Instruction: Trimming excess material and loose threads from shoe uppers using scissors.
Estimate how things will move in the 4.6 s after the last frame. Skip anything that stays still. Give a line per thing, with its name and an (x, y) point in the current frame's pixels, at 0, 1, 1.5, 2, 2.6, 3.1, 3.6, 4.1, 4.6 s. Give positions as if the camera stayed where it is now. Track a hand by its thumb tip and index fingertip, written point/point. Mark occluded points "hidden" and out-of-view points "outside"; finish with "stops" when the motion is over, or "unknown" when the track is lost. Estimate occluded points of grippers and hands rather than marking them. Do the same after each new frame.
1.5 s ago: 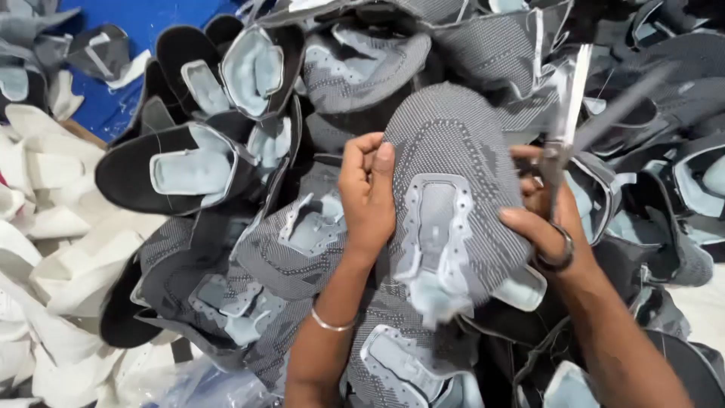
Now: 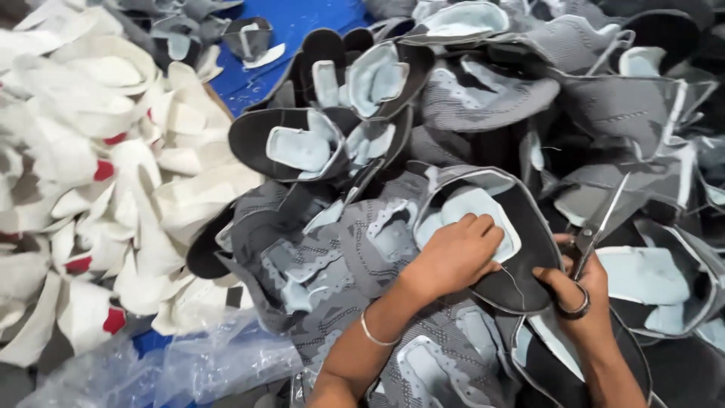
large metal scissors: (587, 239) (583, 232) (582, 232) (584, 230) (583, 231) (582, 231) (584, 230) (583, 229) (635, 248)
left hand: (501, 270)/(501, 238) (506, 272)/(488, 249) (496, 254)/(489, 250) (491, 252)/(484, 250) (500, 260)/(487, 250) (498, 254)/(492, 247) (493, 251)/(490, 248) stops
right hand: (542, 268)/(552, 239) (540, 263)/(546, 243) (541, 262)/(546, 244) (541, 263)/(547, 244) (540, 263)/(546, 244) (539, 261)/(545, 243) (539, 260)/(544, 242) (540, 258)/(544, 240) (592, 279)/(603, 244)

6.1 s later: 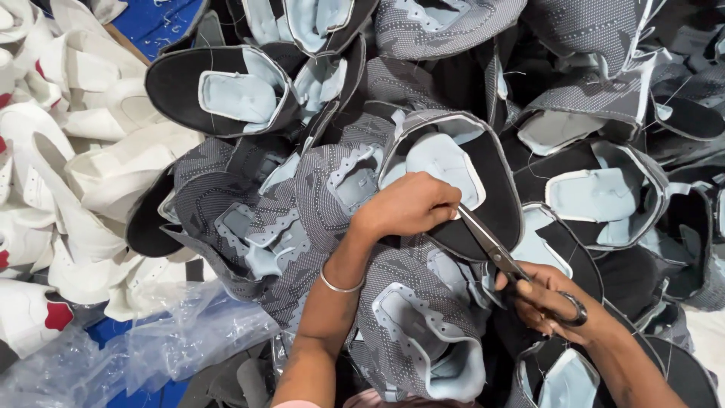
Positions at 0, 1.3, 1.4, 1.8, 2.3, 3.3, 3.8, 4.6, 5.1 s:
gray knit shoe upper with pale blue tongue: (455, 184) (439, 196) (437, 198) (447, 194) (455, 241) (457, 233) (460, 223) (461, 214) (458, 215)
large metal scissors: (504, 263) (510, 254) (538, 233) (537, 171) (545, 216) (555, 214) (499, 283) (477, 263) (480, 263)
left hand: (449, 211)/(445, 209) (414, 137)/(412, 135) (364, 108)/(350, 95) (459, 163)/(447, 126) (472, 210)/(474, 202) (453, 199)/(451, 191) (449, 194)/(441, 187) (442, 192)/(435, 190) (441, 189)/(435, 189)
right hand: (521, 280)/(499, 289) (534, 294)/(515, 287) (542, 279)/(532, 263) (495, 203)/(519, 185) (506, 248)/(516, 234) (523, 236)/(531, 227) (530, 291)/(486, 303) (500, 280)/(467, 290) (509, 277)/(471, 289)

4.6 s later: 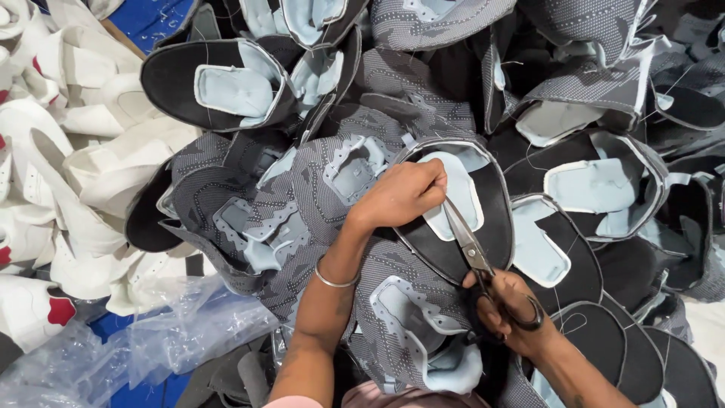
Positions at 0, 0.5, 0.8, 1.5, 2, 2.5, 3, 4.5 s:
gray knit shoe upper with pale blue tongue: (459, 211) (456, 213) (453, 213) (441, 219) (527, 136) (544, 173) (540, 175) (519, 196)
large metal scissors: (477, 258) (480, 258) (474, 255) (483, 255) (571, 241) (515, 255) (510, 250) (508, 239)
left hand: (440, 188)/(433, 186) (439, 185)/(433, 185) (438, 185)/(433, 182) (443, 186)/(424, 156) (458, 160)/(447, 111) (472, 176)/(475, 147) (475, 177)/(478, 168) (477, 175)/(476, 167)
right hand: (500, 275)/(467, 285) (509, 272)/(471, 284) (498, 273)/(465, 281) (490, 267)/(473, 277) (553, 276)/(540, 250) (560, 293)/(495, 281) (550, 285)/(488, 274) (534, 273)/(488, 245)

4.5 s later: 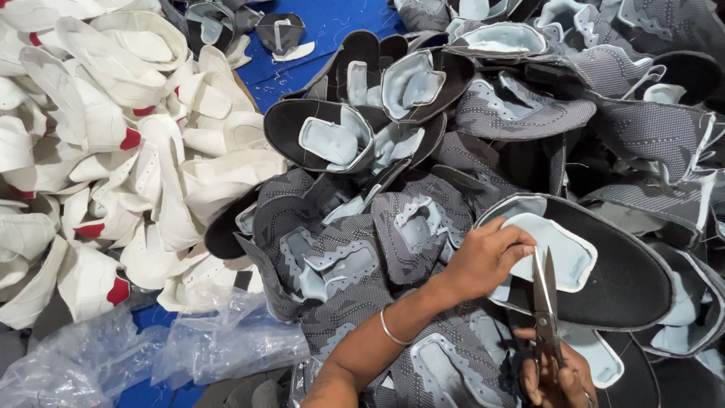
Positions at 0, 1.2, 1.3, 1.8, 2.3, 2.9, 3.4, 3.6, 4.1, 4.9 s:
gray knit shoe upper with pale blue tongue: (572, 263) (578, 271) (579, 273) (576, 281) (570, 286) (556, 277) (558, 284) (560, 284) (550, 281) (554, 284)
large metal scissors: (546, 329) (536, 335) (536, 334) (533, 335) (528, 329) (551, 322) (543, 328) (543, 330) (528, 340) (514, 340)
left hand: (531, 250)/(530, 243) (526, 249)/(520, 248) (528, 252)/(522, 250) (521, 244)/(518, 247) (523, 248)/(520, 247) (512, 275)/(526, 248) (505, 255)/(510, 249) (499, 278)/(525, 248) (508, 254)/(500, 253) (508, 245)/(493, 253)
right hand: (569, 367)/(524, 332) (572, 381)/(505, 355) (570, 379)/(505, 353) (575, 376)/(507, 354) (560, 367)/(500, 352) (567, 347)/(521, 335) (558, 360)/(513, 344) (555, 361)/(514, 345) (552, 376)/(502, 361) (536, 364)/(489, 364)

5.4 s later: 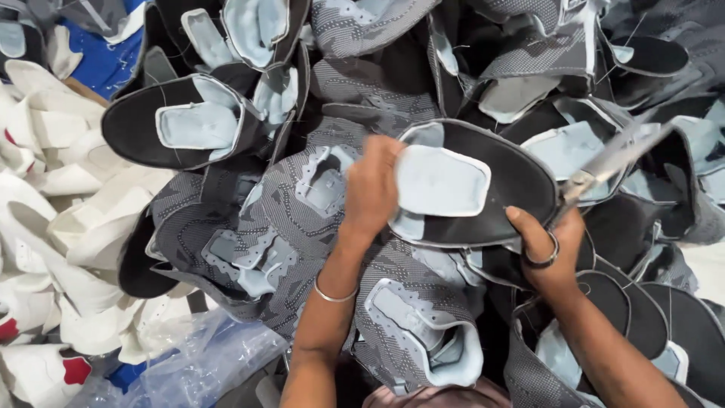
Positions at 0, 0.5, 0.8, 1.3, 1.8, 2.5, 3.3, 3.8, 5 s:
gray knit shoe upper with pale blue tongue: (471, 184) (478, 179) (437, 167) (463, 136) (517, 114) (459, 139) (475, 122) (479, 131) (488, 127)
large metal scissors: (575, 187) (589, 181) (590, 154) (570, 133) (580, 151) (552, 176) (493, 198) (478, 236) (470, 238)
left hand: (391, 146)/(391, 142) (448, 231)/(456, 176) (379, 164)/(390, 148) (411, 165)/(404, 134) (445, 178)/(436, 164) (391, 157)/(394, 140) (405, 168)/(404, 160) (417, 170)/(417, 148) (415, 167)/(411, 165)
right hand: (515, 210)/(520, 185) (541, 212)/(533, 181) (522, 196)/(537, 155) (517, 190)/(526, 162) (496, 186)/(509, 142) (491, 201)/(520, 171) (506, 221)/(518, 213) (497, 279)/(474, 270) (488, 276)/(469, 275)

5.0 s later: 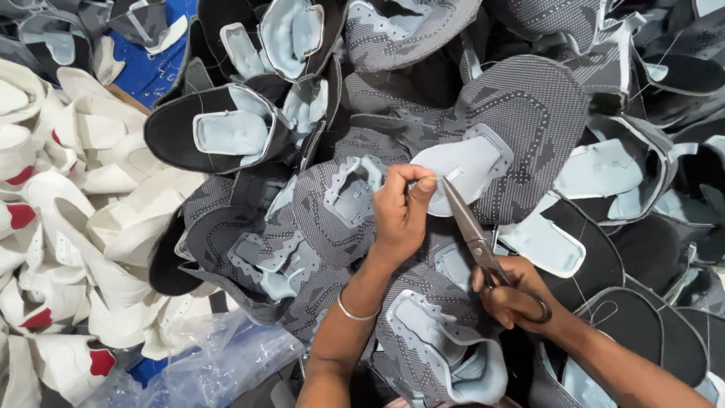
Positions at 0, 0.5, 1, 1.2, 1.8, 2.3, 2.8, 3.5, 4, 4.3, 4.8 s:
gray knit shoe upper with pale blue tongue: (504, 142) (502, 147) (508, 148) (508, 148) (507, 147) (505, 149) (512, 158) (508, 153) (519, 152) (519, 153) (497, 144)
large metal scissors: (481, 252) (512, 265) (506, 260) (506, 260) (506, 255) (511, 252) (500, 255) (545, 238) (531, 231) (550, 228) (559, 191)
left hand: (429, 178)/(425, 176) (437, 185)/(411, 144) (440, 189)/(409, 141) (439, 189)/(410, 141) (438, 189)/(411, 139) (439, 187)/(413, 139) (436, 184)/(423, 140) (439, 186)/(430, 144) (441, 192)/(431, 146) (440, 191)/(428, 145) (459, 208)/(465, 172)
right hand: (498, 291)/(479, 289) (542, 306)/(506, 298) (540, 300)/(499, 296) (537, 298)/(499, 295) (530, 295)/(498, 288) (534, 289)/(505, 287) (482, 291)/(495, 256) (521, 273)/(519, 265) (514, 255)/(550, 234) (547, 248)/(570, 237) (514, 220)/(532, 202)

